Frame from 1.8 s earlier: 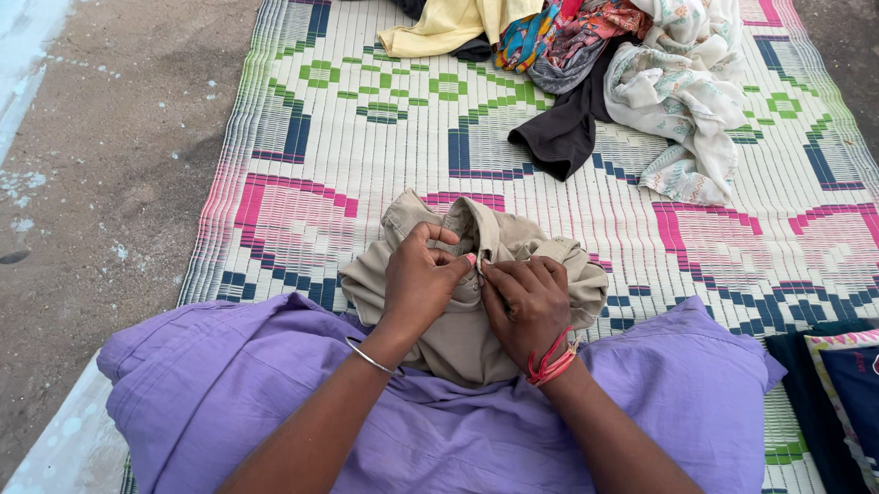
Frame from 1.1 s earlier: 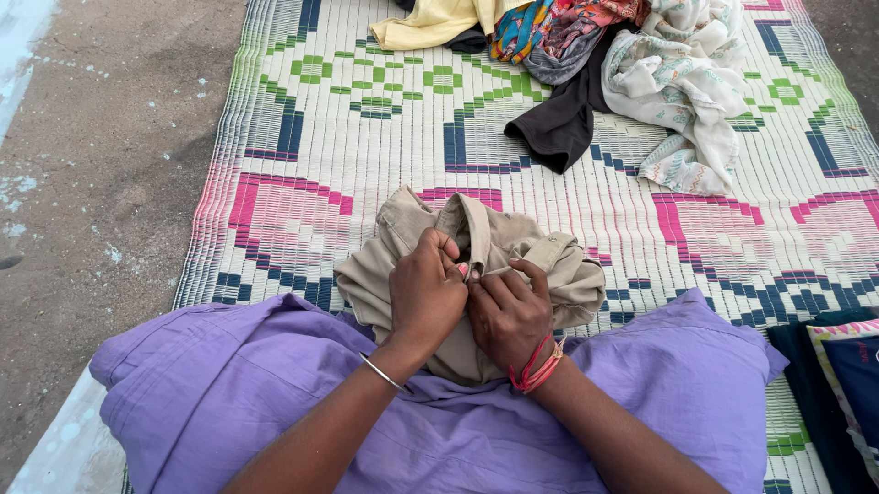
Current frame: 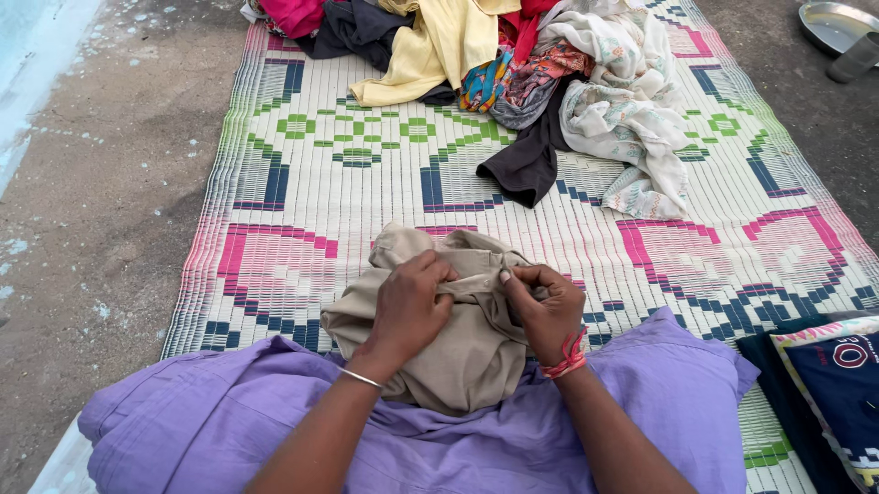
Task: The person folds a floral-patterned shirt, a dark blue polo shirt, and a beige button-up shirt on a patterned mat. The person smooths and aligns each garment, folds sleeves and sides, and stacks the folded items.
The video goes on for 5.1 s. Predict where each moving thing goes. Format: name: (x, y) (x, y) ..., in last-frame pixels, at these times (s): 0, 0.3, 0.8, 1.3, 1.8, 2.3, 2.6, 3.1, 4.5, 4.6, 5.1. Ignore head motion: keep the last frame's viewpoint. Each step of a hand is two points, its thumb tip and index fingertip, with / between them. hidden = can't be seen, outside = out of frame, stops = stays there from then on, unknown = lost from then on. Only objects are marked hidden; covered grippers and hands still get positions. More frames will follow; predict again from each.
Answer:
beige button-up shirt: (460, 322) (436, 306) (486, 302) (473, 304) (451, 300) (446, 306) (448, 310) (408, 301) (451, 272) (446, 273) (462, 276)
left hand: (448, 295)/(451, 280) (492, 330)/(493, 320) (416, 304)/(419, 291) (390, 381)/(393, 347) (346, 297)/(343, 263) (477, 288)/(466, 247) (451, 304)/(447, 265) (317, 204)/(327, 212) (295, 243)/(278, 249) (284, 237)/(267, 234) (445, 353)/(424, 295)
right hand: (509, 275)/(513, 271) (525, 259)/(527, 267) (631, 223)/(631, 230) (550, 256)/(568, 246) (565, 270)/(579, 262) (456, 319)/(463, 306) (486, 300)/(488, 286) (478, 296)/(505, 297) (515, 323)/(531, 280) (515, 318)/(534, 276) (515, 295)/(526, 262)

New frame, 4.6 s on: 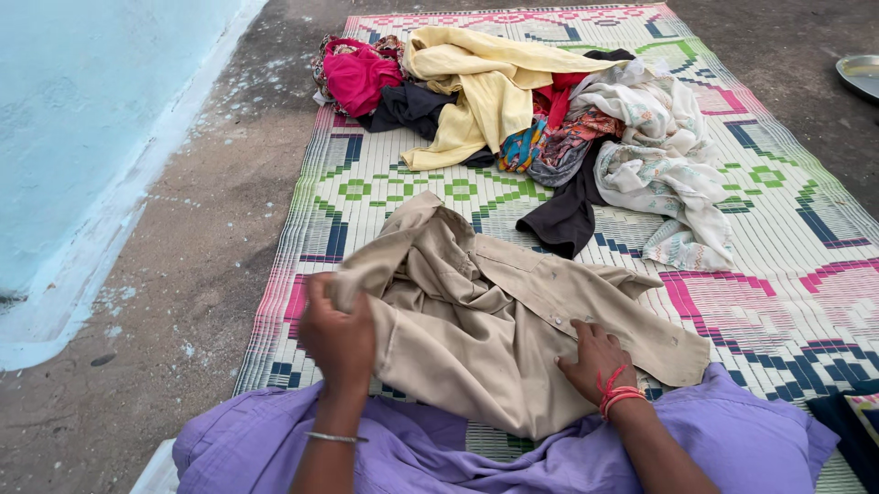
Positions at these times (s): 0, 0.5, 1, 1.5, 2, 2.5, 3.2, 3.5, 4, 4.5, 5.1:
beige button-up shirt: (494, 318) (508, 323) (509, 332) (505, 328) (517, 332) (519, 342) stops
left hand: (359, 288)/(344, 287) (498, 395)/(476, 340) (519, 476)/(542, 464) (503, 333)/(490, 316) (505, 330)/(502, 320) (509, 329)/(507, 325) (500, 320)/(485, 306) (497, 312)/(493, 309) (503, 306)/(501, 301) (498, 312)/(495, 301) (501, 315)/(497, 318)
right hand: (561, 363)/(576, 322) (559, 341)/(567, 309) (576, 332)/(578, 341) (523, 321)/(537, 308) (572, 307)/(578, 306) (575, 327)/(581, 328) (529, 317)/(538, 308) (519, 312)/(526, 311) (517, 314)/(520, 310) (511, 322)/(515, 319) (513, 325)/(519, 322)

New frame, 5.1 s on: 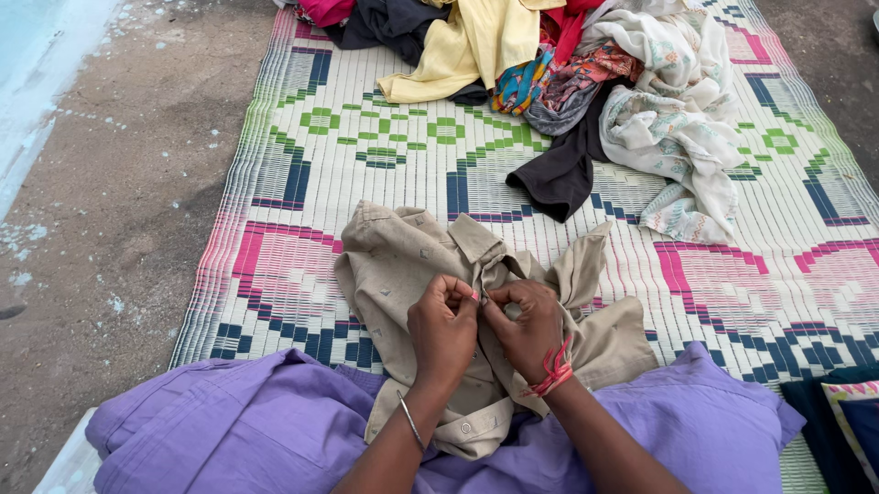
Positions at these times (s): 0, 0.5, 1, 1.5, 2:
left hand: (474, 292)/(469, 295) (479, 296)/(469, 264) (478, 361)/(456, 347) (476, 327)/(469, 318) (480, 330)/(457, 319)
right hand: (486, 304)/(494, 301) (498, 286)/(500, 272) (510, 349)/(524, 342) (490, 339)/(491, 324) (500, 333)/(502, 327)

